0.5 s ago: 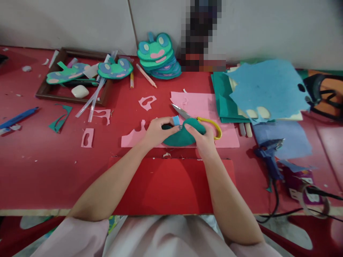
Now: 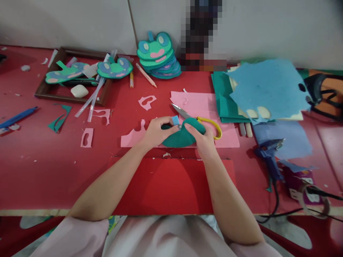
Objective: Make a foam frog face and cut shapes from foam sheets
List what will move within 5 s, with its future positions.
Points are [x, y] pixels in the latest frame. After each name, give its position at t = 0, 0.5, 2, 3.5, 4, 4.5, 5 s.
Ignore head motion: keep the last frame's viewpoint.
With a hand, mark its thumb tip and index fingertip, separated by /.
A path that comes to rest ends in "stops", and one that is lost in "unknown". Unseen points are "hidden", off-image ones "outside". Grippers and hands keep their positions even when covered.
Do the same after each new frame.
left hand: [181, 126]/[176, 130] [181, 127]/[175, 130] [182, 126]/[179, 129] [176, 118]/[174, 128] [181, 125]/[178, 126] [180, 122]/[171, 133] [179, 123]/[166, 134]
right hand: [186, 124]/[185, 124] [186, 125]/[185, 124] [192, 122]/[191, 128] [196, 120]/[192, 123] [195, 119]/[191, 118] [188, 124]/[184, 121] [188, 124]/[183, 121]

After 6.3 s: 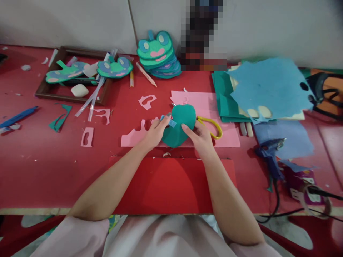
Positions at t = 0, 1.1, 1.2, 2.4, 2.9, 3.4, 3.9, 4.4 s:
dark green foam frog face with blue tab: [180, 126] [187, 126] [187, 126] [193, 123] [194, 123] [194, 122] [193, 123] [195, 117]
left hand: [170, 114]/[169, 126] [178, 118]/[169, 129] [177, 117]/[170, 129] [181, 128]/[179, 128] [182, 129]/[180, 129] [180, 126]/[179, 126] [178, 119]/[175, 120] [187, 134]/[189, 118]
right hand: [184, 125]/[181, 124] [179, 128]/[181, 123] [179, 128]/[181, 123] [193, 120]/[191, 129] [193, 120]/[191, 128] [189, 121]/[188, 123] [183, 125]/[187, 123] [191, 124]/[191, 107]

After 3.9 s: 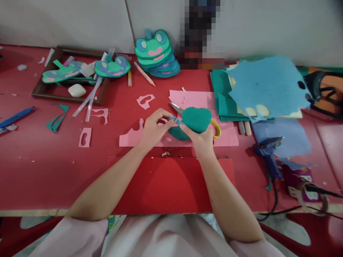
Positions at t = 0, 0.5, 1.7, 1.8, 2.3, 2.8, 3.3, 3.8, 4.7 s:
dark green foam frog face with blue tab: [191, 123] [194, 116] [173, 123] [172, 124] [174, 120] [174, 121] [174, 120] [154, 51] [134, 25]
left hand: [176, 118]/[173, 119] [185, 134]/[187, 117] [168, 112]/[168, 113] [172, 114]/[170, 114] [168, 107]/[173, 103] [172, 107]/[176, 101] [173, 105]/[174, 104] [142, 26]/[144, 23] outside
right hand: [181, 125]/[185, 123] [189, 123]/[189, 107] [192, 119]/[189, 121] [192, 119]/[188, 121] [193, 118]/[189, 119] [194, 118]/[189, 119] [194, 118]/[189, 117] [198, 116]/[194, 112] [188, 121]/[183, 118]

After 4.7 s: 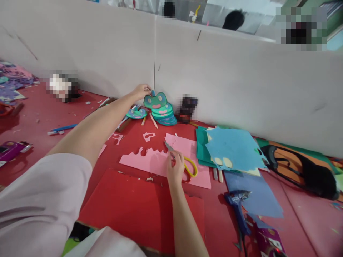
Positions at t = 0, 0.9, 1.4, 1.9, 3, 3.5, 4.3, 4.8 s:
dark green foam frog face with blue tab: [155, 101] [161, 108] [164, 112] stops
light green foam frog face with two eyes: [162, 109] [162, 109] [162, 109] [162, 119] [173, 142] [173, 142] [171, 148] [172, 150]
light green foam frog face with one plain blue eye: hidden [163, 109] [165, 97] [163, 111] [163, 111] [165, 111] [171, 139] [171, 143]
left hand: [151, 93]/[153, 92] [157, 110]/[154, 108] [156, 100]/[155, 100] [155, 121]/[153, 119] [153, 111]/[152, 110] [157, 113]/[157, 110] [161, 137]/[161, 135] [161, 141]/[161, 139]
right hand: [171, 155]/[169, 153] [166, 154]/[163, 152] [165, 155]/[163, 153] [164, 155]/[161, 154] [176, 150]/[173, 152] [176, 150]/[172, 152] [182, 151]/[179, 148] [181, 151]/[178, 149]

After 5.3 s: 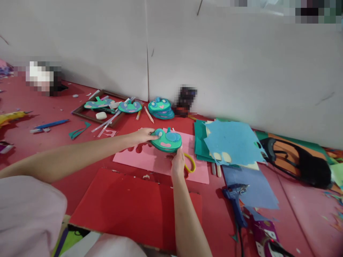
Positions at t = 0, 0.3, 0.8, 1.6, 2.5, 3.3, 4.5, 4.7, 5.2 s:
light green foam frog face with two eyes: [167, 148] [161, 111] [160, 107] hidden hidden hidden hidden hidden hidden
light green foam frog face with one plain blue eye: [166, 138] [160, 104] stops
scissors with yellow and red handles: [185, 158] [185, 158] [185, 158] [185, 158] [173, 155] [215, 142] [219, 148] stops
pale pink pencil: [149, 114] [149, 114] [149, 114] [149, 114] [149, 114] [149, 114] [149, 114] [149, 114] [107, 111]
left hand: [162, 137]/[161, 137] [155, 107]/[155, 105] [156, 101]/[154, 100] [159, 120]/[160, 119] [157, 174]/[165, 164] [156, 174]/[164, 164] [157, 174]/[163, 164] [156, 174]/[161, 168] [156, 175]/[161, 171]
right hand: [180, 146]/[173, 144] [181, 145]/[171, 142] [180, 145]/[169, 143] [187, 146]/[180, 148] [178, 162]/[182, 157] [218, 150]/[225, 148] [153, 126]/[156, 127] [145, 118]/[147, 117] [142, 116]/[144, 117]

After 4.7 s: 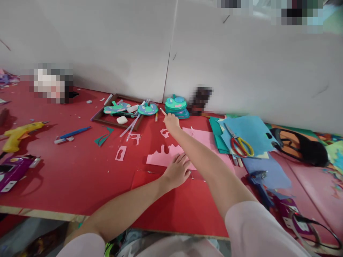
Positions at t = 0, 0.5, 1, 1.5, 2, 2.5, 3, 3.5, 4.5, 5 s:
pale pink pencil: [164, 113] [163, 114] [206, 113] [212, 143] [206, 143] [195, 142] [184, 141] [197, 136] [217, 169] [213, 151]
pink foam sheet with cut edge: [196, 148] [196, 148] [196, 148] [196, 148] [196, 148] [196, 148] [196, 148] [196, 148] [201, 156] [199, 173]
left hand: [190, 170]/[193, 164] [191, 171]/[192, 167] [190, 170]/[194, 160] [190, 168]/[191, 160] [188, 168]/[192, 160] [187, 168]/[191, 160] [187, 169]/[189, 163] [189, 171]/[191, 162] [185, 168]/[195, 167] [190, 191]/[196, 190]
right hand: [166, 119]/[166, 117] [163, 117]/[163, 118] [199, 114]/[197, 115] [209, 139]/[205, 136] [200, 141]/[200, 137] unknown

